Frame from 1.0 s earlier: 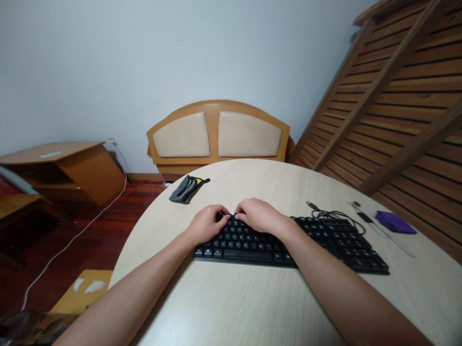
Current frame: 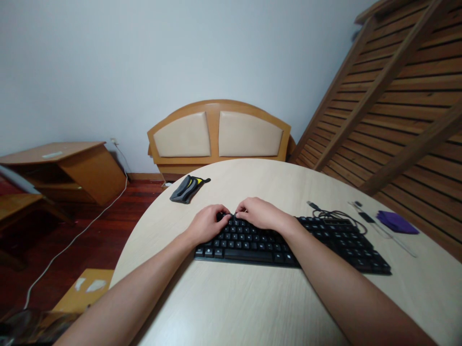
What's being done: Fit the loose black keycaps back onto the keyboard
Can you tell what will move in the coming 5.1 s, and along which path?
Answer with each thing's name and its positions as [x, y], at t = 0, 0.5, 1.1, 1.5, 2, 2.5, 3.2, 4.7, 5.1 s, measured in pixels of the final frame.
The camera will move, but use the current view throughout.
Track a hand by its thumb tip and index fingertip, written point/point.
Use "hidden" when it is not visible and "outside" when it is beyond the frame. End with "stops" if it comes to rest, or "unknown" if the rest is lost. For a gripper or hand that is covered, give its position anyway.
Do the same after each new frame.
black wired keyboard: [289, 242] [289, 242] [289, 242] [284, 242] [282, 242] [280, 238] [306, 218] [292, 227] [289, 242]
gray and yellow cleaning cloth: [188, 189] [188, 189] [188, 189] [188, 189] [188, 189] [188, 189] [188, 189] [190, 186] [191, 180]
left hand: [230, 216]/[230, 216] [230, 216]/[231, 217] [230, 216]/[231, 216] [230, 215]/[231, 215] [264, 277]/[272, 251] [242, 231]/[249, 225] [323, 274]/[304, 230] [207, 191]/[200, 178] [194, 184]/[192, 176]
right hand: [236, 215]/[236, 217] [237, 216]/[238, 215] [237, 216]/[237, 217] [265, 221]/[263, 209] [308, 235]/[307, 221] [314, 250]/[317, 236] [319, 233]/[339, 239] [321, 244]/[312, 222] [325, 256]/[307, 227]

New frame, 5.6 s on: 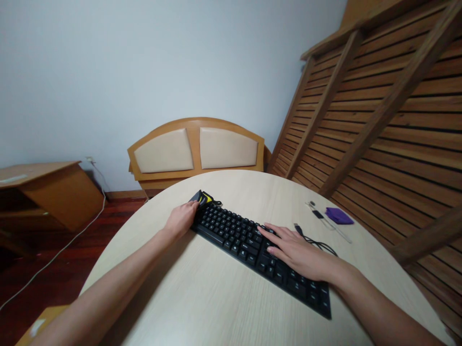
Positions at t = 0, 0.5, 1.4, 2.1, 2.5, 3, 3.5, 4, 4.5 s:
black wired keyboard: [249, 243] [249, 244] [240, 240] [238, 240] [233, 236] stops
gray and yellow cleaning cloth: [200, 203] [204, 213] [198, 202] [203, 209] [194, 204] [190, 202] [195, 220] [194, 198] [198, 201]
left hand: [194, 211]/[201, 208] [197, 227]/[206, 225] [196, 206]/[198, 199] [198, 220]/[209, 209] [185, 213]/[199, 200] [185, 210]/[195, 202] [189, 236]/[204, 220] [188, 206]/[200, 193] [202, 204]/[202, 199]
right hand: [267, 248]/[257, 229] [267, 247]/[256, 229] [265, 285]/[251, 233] [259, 278]/[248, 232] [252, 267]/[244, 231] [256, 269]/[245, 232] [255, 268]/[245, 232] [258, 261]/[249, 237] [263, 268]/[252, 238]

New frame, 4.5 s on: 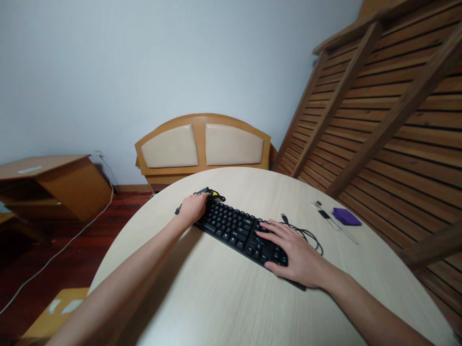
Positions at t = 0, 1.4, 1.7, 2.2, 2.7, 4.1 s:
gray and yellow cleaning cloth: [204, 196] [196, 194] [192, 200] [194, 190] [196, 199] [204, 217]
left hand: [208, 200]/[208, 195] [193, 199]/[198, 194] [189, 208]/[195, 201] [189, 197]/[195, 189] [192, 207]/[200, 201] [193, 229]/[208, 221]
right hand: [268, 264]/[257, 234] [266, 261]/[257, 233] [265, 259]/[257, 233] [262, 259]/[253, 232] stops

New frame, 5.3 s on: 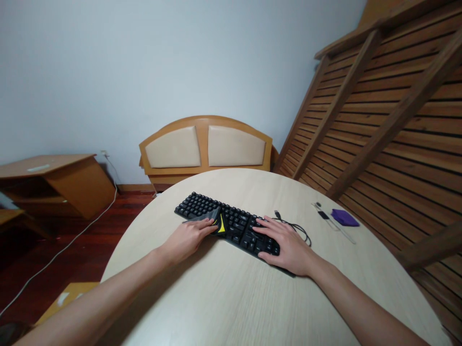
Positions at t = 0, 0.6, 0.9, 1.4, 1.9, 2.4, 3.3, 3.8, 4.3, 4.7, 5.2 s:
black wired keyboard: [233, 226] [233, 226] [233, 226] [233, 227] [233, 226] [232, 226] [222, 223] stops
gray and yellow cleaning cloth: [212, 222] [228, 206] [226, 212] [219, 231] [237, 209] [235, 215] [231, 201] [232, 223] [232, 212] [247, 211] [247, 230]
left hand: [200, 234]/[218, 227] [222, 210]/[233, 204] [219, 222]/[232, 215] [211, 242]/[226, 232] [233, 214]/[243, 208] [226, 227]/[241, 220] [228, 207]/[236, 202] [223, 237]/[240, 229] [222, 219]/[234, 210] [242, 217]/[252, 213] [240, 239]/[254, 236]
right hand: [260, 255]/[253, 230] [260, 256]/[253, 230] [260, 256]/[253, 230] [260, 255]/[253, 230] [265, 249]/[258, 228] [270, 264]/[267, 222] [265, 255]/[265, 218] [265, 253]/[265, 217] [265, 254]/[265, 216] [270, 255]/[276, 210] [269, 256]/[274, 212]

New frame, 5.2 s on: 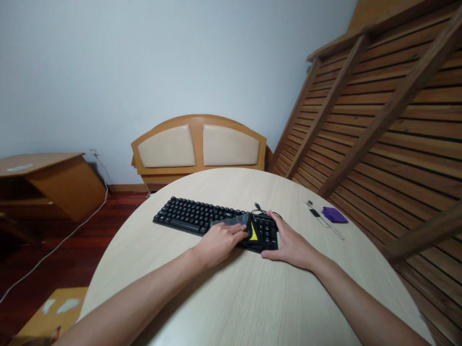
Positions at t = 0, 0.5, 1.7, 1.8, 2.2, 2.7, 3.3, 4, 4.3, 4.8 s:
black wired keyboard: [217, 222] [210, 226] [207, 222] stops
gray and yellow cleaning cloth: [241, 229] [236, 245] [221, 244] [222, 239] [241, 244] [252, 265] [244, 264] [243, 263] [239, 259] [239, 218]
left hand: [235, 238]/[248, 235] [232, 260]/[244, 257] [212, 257]/[224, 251] [209, 254]/[223, 245] [240, 254]/[246, 250] [247, 278]/[260, 276] [215, 230]/[218, 220] [217, 232]/[219, 220] [217, 231]/[219, 218] [220, 234]/[218, 212]
right hand: [263, 254]/[268, 210] [263, 250]/[263, 214] [266, 233]/[261, 215] [266, 233]/[261, 215] [266, 232]/[261, 215] [267, 231]/[261, 217] [250, 252]/[248, 239] [250, 244]/[252, 246] [239, 258]/[224, 246] [233, 217]/[227, 206]

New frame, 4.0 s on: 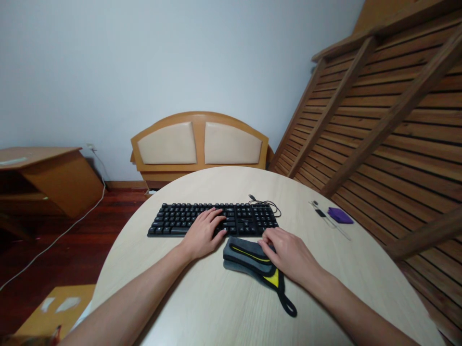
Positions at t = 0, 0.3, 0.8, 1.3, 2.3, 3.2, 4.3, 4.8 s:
gray and yellow cleaning cloth: [253, 262] [249, 258] [246, 217] [259, 237] [267, 216] [279, 217] [346, 208] [351, 220]
right hand: [260, 243]/[262, 245] [249, 258]/[234, 245] [241, 216]/[234, 205] [251, 230]/[242, 220] [260, 217]/[251, 204] [274, 220]/[266, 206] [334, 202]/[330, 193] [293, 208]/[297, 195]

